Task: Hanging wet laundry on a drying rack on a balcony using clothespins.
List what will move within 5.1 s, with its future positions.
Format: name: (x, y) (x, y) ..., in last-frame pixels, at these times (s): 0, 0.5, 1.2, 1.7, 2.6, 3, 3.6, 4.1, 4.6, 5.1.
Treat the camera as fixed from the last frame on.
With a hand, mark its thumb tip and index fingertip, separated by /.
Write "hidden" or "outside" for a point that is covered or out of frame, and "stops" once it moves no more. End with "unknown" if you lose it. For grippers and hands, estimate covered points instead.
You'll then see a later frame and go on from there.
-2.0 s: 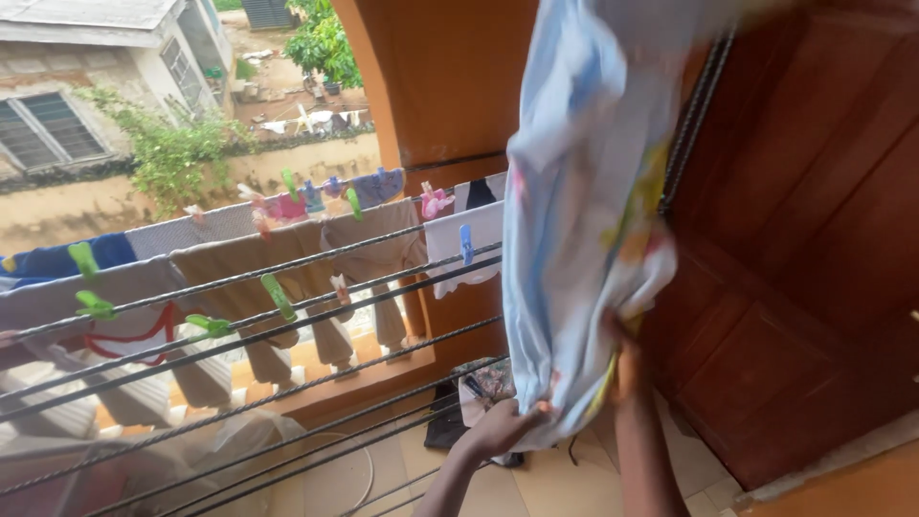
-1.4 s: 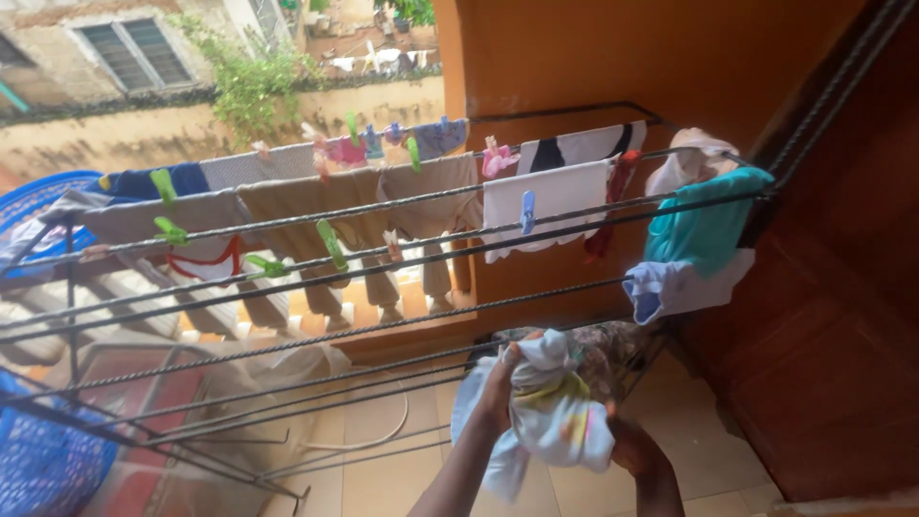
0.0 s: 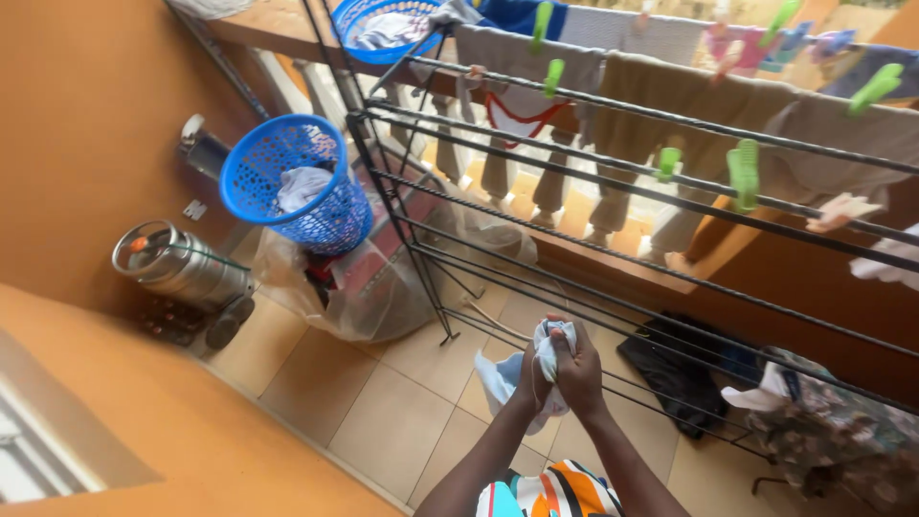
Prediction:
light blue floral cloth: (534, 368) (443, 323) (386, 293) (303, 267) (285, 158) (294, 168) (290, 182) (294, 189) stops
left hand: (553, 333)/(564, 329) (410, 300)/(424, 290) (273, 264)/(288, 254) (232, 263)/(251, 251) (233, 155)/(222, 138) (265, 173)/(269, 168) (260, 169)/(266, 162) (261, 157)/(267, 152) (289, 164)/(295, 161) (379, 244)/(383, 238)
right hand: (553, 333)/(549, 320) (441, 379)/(446, 315) (382, 253)/(362, 258) (342, 211)/(347, 222) (244, 146)/(259, 129) (261, 168)/(267, 151) (273, 168)/(273, 157) (268, 157)/(271, 149) (302, 171)/(305, 162) (388, 246)/(396, 236)

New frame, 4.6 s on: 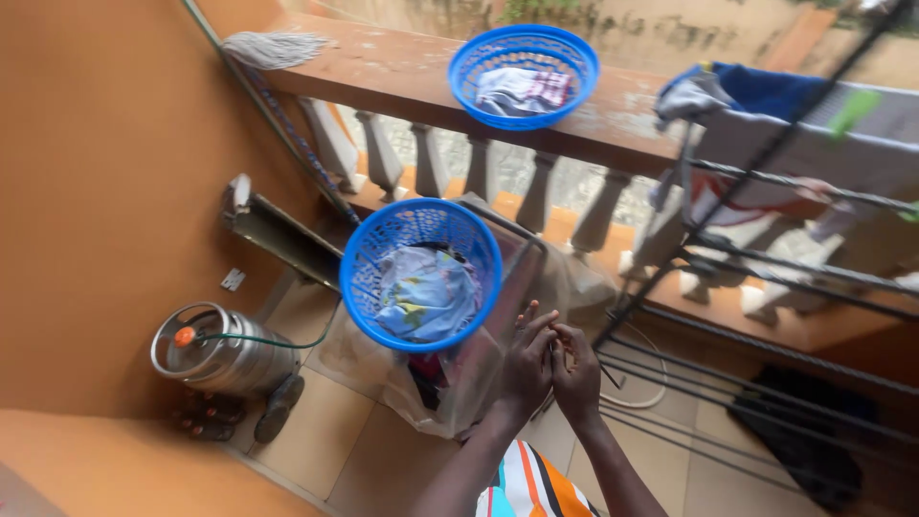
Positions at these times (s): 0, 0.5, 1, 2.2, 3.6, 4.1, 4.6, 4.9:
left hand: (552, 342)/(558, 335) (746, 481)/(754, 473) outside outside outside outside outside outside
right hand: (556, 342)/(555, 327) (743, 476)/(746, 456) outside outside outside outside outside outside

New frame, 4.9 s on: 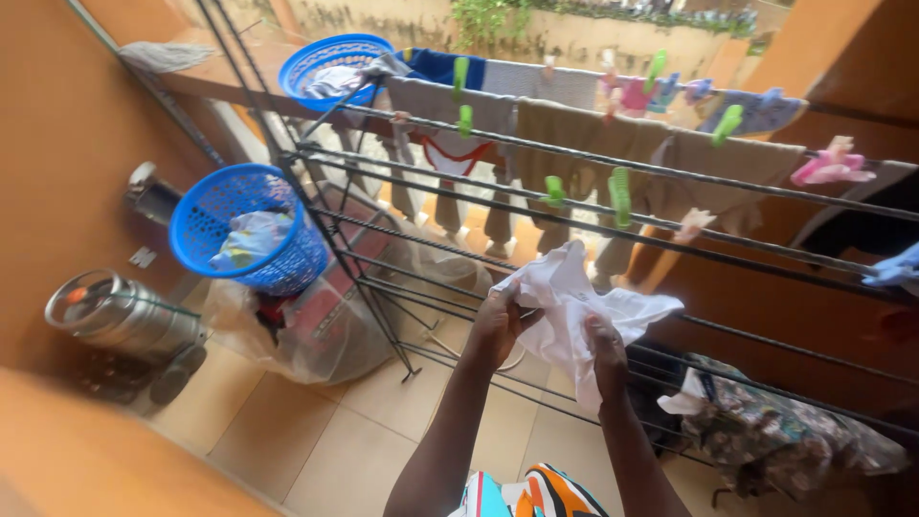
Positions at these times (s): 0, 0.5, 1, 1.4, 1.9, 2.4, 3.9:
small white garment: (574, 310) (449, 334) (428, 369) (442, 362) (439, 359) (418, 379) (423, 408)
left hand: (515, 280)/(533, 273) (368, 323)/(386, 313) (331, 350)/(350, 337) (371, 345)/(373, 338) (401, 345)/(416, 332) (375, 364)/(368, 361) (383, 407)/(383, 405)
right hand: (595, 325)/(587, 314) (500, 327)/(500, 316) (483, 312)/(485, 306) (474, 305)/(471, 296) (441, 350)/(431, 329) (459, 314)/(453, 324) (425, 372)/(425, 375)

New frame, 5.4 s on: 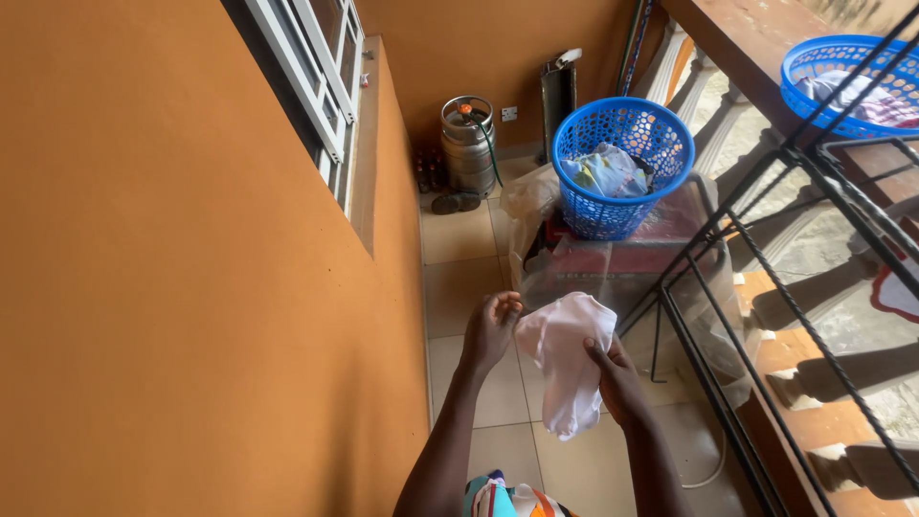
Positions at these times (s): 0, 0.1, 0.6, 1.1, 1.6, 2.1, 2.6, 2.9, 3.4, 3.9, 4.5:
small white garment: (569, 356) (557, 340) (530, 308) (584, 252) (588, 214) (595, 154) (583, 168) stops
left hand: (522, 308)/(516, 297) (525, 310)/(525, 296) (512, 276)/(515, 305) (562, 198)/(566, 198) (576, 176)/(576, 175) (580, 119)/(575, 129) (577, 109)/(581, 134) (574, 115)/(581, 134) (594, 124)/(606, 136) (642, 154)/(653, 156) (691, 213)/(704, 205)
right hand: (591, 340)/(583, 325) (571, 333)/(565, 316) (559, 292)/(559, 291) (579, 252)/(557, 259) (619, 172)/(596, 178) (649, 129)/(634, 132) (643, 138)/(636, 149) (630, 135)/(622, 147) (612, 123)/(605, 129) (640, 141)/(641, 149) (684, 211)/(688, 207)

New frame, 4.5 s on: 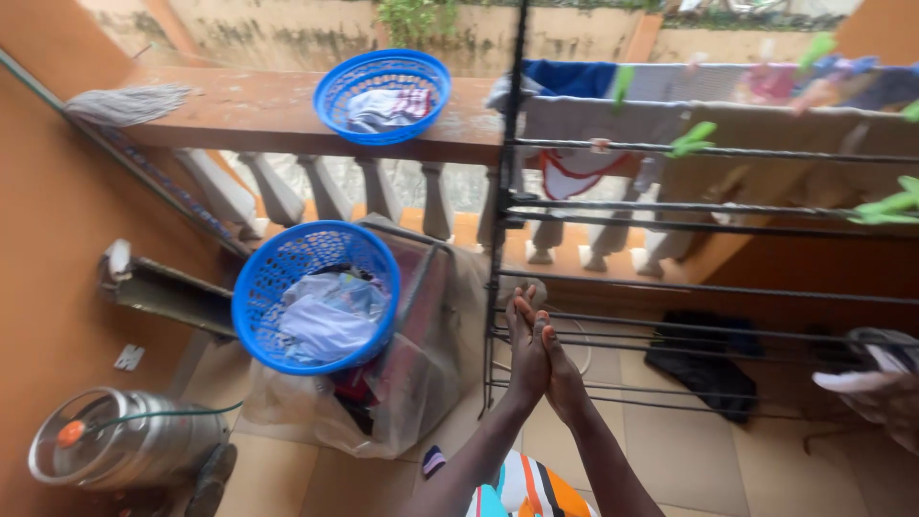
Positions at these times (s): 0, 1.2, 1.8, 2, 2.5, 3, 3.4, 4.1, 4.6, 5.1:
teal underwear: hidden outside outside outside outside outside outside outside outside (908, 292)
left hand: (539, 313)/(520, 287) outside outside outside outside outside outside outside outside outside
right hand: (554, 328)/(523, 307) outside outside outside outside outside outside outside outside outside

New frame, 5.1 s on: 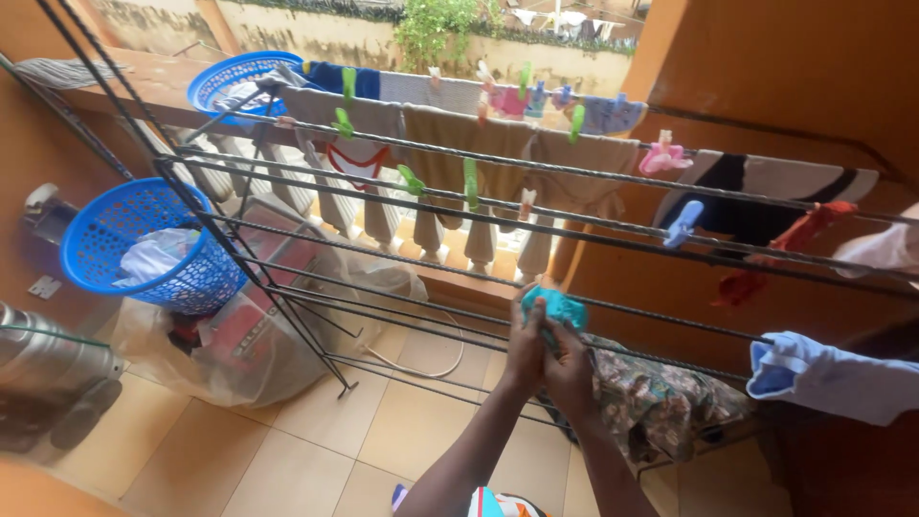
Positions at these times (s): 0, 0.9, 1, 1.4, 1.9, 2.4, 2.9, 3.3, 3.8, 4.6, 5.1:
teal underwear: (556, 309) (317, 298) (300, 300) (269, 317) (235, 290) (220, 281) (189, 233) stops
left hand: (535, 301)/(536, 288) (219, 302)/(225, 291) (208, 311)/(212, 297) (119, 331)/(156, 294) (136, 287)/(144, 273) (124, 282)/(138, 267) (55, 245)/(84, 237) (86, 237)/(113, 229) (125, 209)/(131, 204) (113, 215)/(152, 224) (208, 257)/(248, 274)
right hand: (542, 337)/(539, 317) (258, 324)/(264, 295) (240, 325)/(243, 299) (208, 335)/(213, 319) (155, 285)/(155, 290) (151, 234)/(140, 245) (155, 199)/(134, 204) (157, 204)/(142, 209) (124, 213)/(126, 214) (140, 211)/(151, 200) (234, 245)/(243, 231)

